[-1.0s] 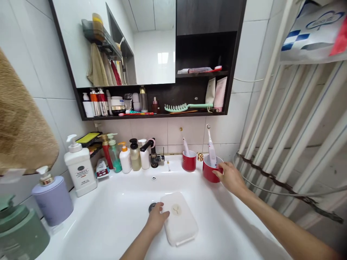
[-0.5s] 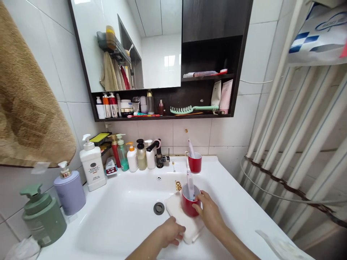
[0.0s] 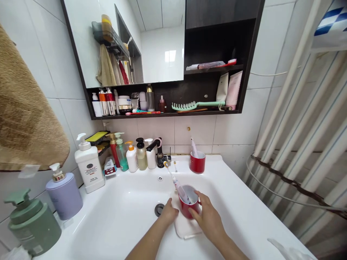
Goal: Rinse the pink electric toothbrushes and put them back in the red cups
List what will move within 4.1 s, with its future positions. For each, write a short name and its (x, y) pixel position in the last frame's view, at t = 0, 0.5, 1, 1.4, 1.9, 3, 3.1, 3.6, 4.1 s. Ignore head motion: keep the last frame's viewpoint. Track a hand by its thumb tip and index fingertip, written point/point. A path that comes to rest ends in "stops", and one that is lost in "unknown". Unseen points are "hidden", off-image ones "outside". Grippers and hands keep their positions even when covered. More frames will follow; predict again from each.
red cup with gold ornament: (189, 202) (180, 203) stops
red cup with gold ornament: (197, 162) (197, 162) (196, 163) (190, 161) stops
pink Hello Kitty electric toothbrush: (182, 194) (180, 194) (176, 196) (176, 195) (173, 188) (171, 200) (171, 200) (170, 200) (172, 206)
pink and blue electric toothbrush: (194, 149) (194, 149) (193, 148) (188, 148) stops
white toothbrush head with yellow bristles: (169, 170) (174, 165) (168, 168) (169, 166) (150, 157) (151, 168) (151, 167) (151, 169) (156, 169)
white plastic box: (185, 219) (172, 219) stops
left hand: (179, 211)/(172, 197) (182, 187)/(181, 183) (178, 194)/(177, 184) (177, 192)/(177, 184) (168, 180)/(169, 175) (158, 176)/(160, 178) (158, 176)/(160, 177) (157, 178)/(158, 179) (160, 178)/(162, 180)
right hand: (194, 209)/(194, 193) (197, 229)/(192, 220) (201, 163)/(203, 156) (193, 159)/(193, 156) (181, 192)/(179, 181) (174, 204)/(176, 217) (173, 205)/(175, 217) (170, 207)/(173, 216) (188, 161)/(192, 154)

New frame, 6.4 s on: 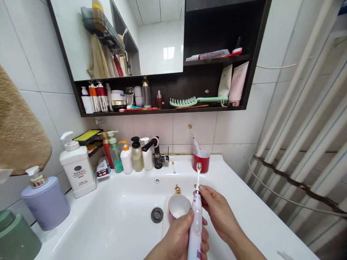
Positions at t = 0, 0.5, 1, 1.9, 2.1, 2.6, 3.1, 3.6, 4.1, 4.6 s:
pink Hello Kitty electric toothbrush: (196, 227) (179, 217) (174, 204) (174, 204) (175, 204) (182, 210) (196, 221) stops
white toothbrush head with yellow bristles: (198, 175) (197, 171) (180, 165) (178, 165) (180, 164) stops
white toothbrush head with yellow bristles: (173, 167) (173, 167) (173, 167) (173, 167) (173, 167) (181, 166) (205, 180) (205, 179) (202, 178) (200, 178)
left hand: (189, 203)/(205, 221) (174, 193)/(186, 204) (167, 188)/(180, 197) (166, 188)/(180, 196) (166, 188)/(180, 195) (176, 196)/(190, 206) (189, 206)/(205, 225) (191, 204)/(207, 227) (192, 208)/(205, 225) (189, 206)/(204, 224)
right hand: (201, 186)/(193, 188) (196, 178)/(193, 181) (181, 167)/(183, 166) (181, 167)/(183, 166) (181, 166)/(182, 166) (180, 168)/(180, 172) (203, 182)/(201, 183) (204, 182)/(202, 187) (200, 183)/(197, 188) (198, 184)/(196, 194)

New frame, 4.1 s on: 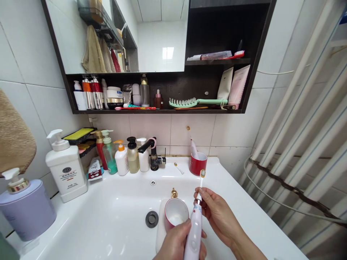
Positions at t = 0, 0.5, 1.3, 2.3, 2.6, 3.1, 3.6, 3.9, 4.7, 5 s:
red cup with gold ornament: (176, 215) (176, 215) (176, 215) (176, 215) (178, 231) (178, 227) (226, 199) (228, 183) (211, 168) (205, 167)
red cup with gold ornament: (198, 164) (198, 164) (198, 164) (198, 164) (198, 164) (198, 164) (198, 164) (198, 164) (191, 175) (180, 189)
pink Hello Kitty electric toothbrush: (194, 233) (193, 232) (191, 233) (182, 196) (177, 196) (177, 200) (221, 171) (225, 162) (213, 152) (203, 150)
pink and blue electric toothbrush: (194, 149) (194, 149) (194, 149) (194, 149) (194, 149) (194, 149) (194, 149) (194, 149) (189, 158) (174, 171)
white toothbrush head with yellow bristles: (201, 183) (199, 183) (197, 181) (199, 152) (176, 164) (177, 169) (220, 142) (226, 137) (215, 133) (203, 132)
white toothbrush head with yellow bristles: (189, 132) (189, 132) (189, 132) (189, 132) (189, 132) (189, 132) (189, 132) (189, 132) (189, 137) (169, 144)
left hand: (191, 216)/(204, 234) (187, 213)/(202, 233) (183, 209)/(198, 227) (170, 198)/(173, 186) (173, 227)/(176, 211) (171, 233)/(178, 229) (223, 195)/(227, 191) (227, 179)/(229, 174) (188, 177)/(192, 174) (172, 194)/(179, 192)
right hand: (199, 188)/(196, 193) (197, 190)/(195, 200) (194, 191)/(192, 205) (181, 200)/(180, 189) (178, 204)/(176, 198) (180, 208)/(176, 200) (227, 177)/(223, 171) (231, 166)/(226, 163) (215, 157)/(215, 154) (212, 157)/(215, 153)

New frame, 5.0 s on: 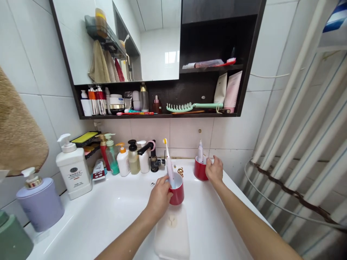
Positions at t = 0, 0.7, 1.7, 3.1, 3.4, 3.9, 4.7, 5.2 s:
red cup with gold ornament: (176, 190) (184, 233) (176, 226) stops
pink and blue electric toothbrush: (170, 172) (179, 209) (165, 214) (193, 198) (196, 196) (185, 206) (170, 219) (170, 216)
white toothbrush head with yellow bristles: (176, 170) (176, 170) (176, 170) (176, 170) (172, 168) (165, 164) (153, 174) (156, 171)
white toothbrush head with yellow bristles: (166, 147) (174, 174) (147, 175) (167, 168) hidden hidden (164, 171) (164, 171)
left hand: (167, 194)/(173, 193) (175, 244)/(185, 243) (153, 186)/(157, 189) (170, 172)/(168, 175) (179, 173)/(176, 168) (171, 172)/(171, 173) (159, 179)/(156, 182) (161, 179)/(162, 184)
right hand: (207, 159)/(211, 155) (177, 209)/(176, 202) (161, 221)/(158, 214) (189, 192)/(187, 196) (193, 191)/(189, 193) (183, 202)/(179, 203) (168, 217)/(163, 223) (166, 219)/(161, 217)

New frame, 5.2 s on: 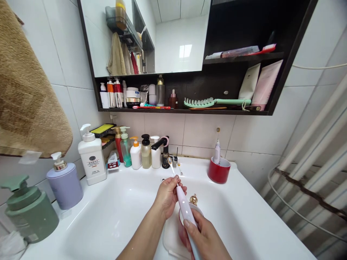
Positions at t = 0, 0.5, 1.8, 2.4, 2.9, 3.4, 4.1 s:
red cup with gold ornament: (188, 225) (188, 225) (193, 230) (199, 177) (198, 168) stops
pink and blue electric toothbrush: (187, 215) (188, 213) (195, 202) (201, 156) (197, 150) (200, 151) (200, 151)
white toothbrush head with yellow bristles: (172, 168) (177, 167) (194, 165) (200, 137) (195, 132) stops
left hand: (179, 176)/(178, 182) (183, 179)/(183, 184) (191, 241)/(191, 233) (201, 177)/(197, 174) (199, 166)/(198, 162) (212, 157)/(196, 132) (203, 152)/(221, 184)
right hand: (184, 218)/(177, 215) (185, 216)/(180, 205) (194, 202)/(191, 201) (198, 160)/(197, 162) (201, 158)/(202, 153) (221, 156)/(233, 136) (247, 161)/(237, 190)

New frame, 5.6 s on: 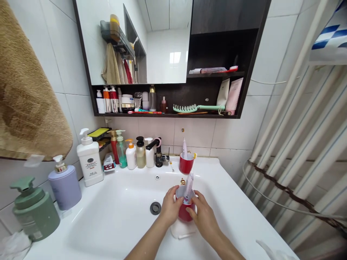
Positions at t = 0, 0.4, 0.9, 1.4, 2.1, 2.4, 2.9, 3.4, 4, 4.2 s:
red cup with gold ornament: (186, 206) (184, 206) (181, 194) stops
pink Hello Kitty electric toothbrush: (188, 189) (180, 186) (185, 181) (189, 205) (194, 205) (195, 207) (195, 209) (193, 210) (177, 199) (172, 198)
white toothbrush head with yellow bristles: (194, 161) (177, 162) (194, 150) (198, 166) (200, 168) (200, 169) (200, 170) (199, 169) (187, 158) (176, 161)
left hand: (182, 197)/(179, 186) (181, 190)/(181, 181) (191, 182)/(186, 173) unknown
right hand: (192, 207)/(189, 206) (190, 209)/(188, 208) (193, 174)/(190, 167) (195, 172)/(190, 174) (196, 174)/(195, 176) (197, 174)/(195, 177) (196, 174)/(194, 178) (195, 175)/(194, 177) (184, 161)/(182, 166) (174, 162)/(173, 167)

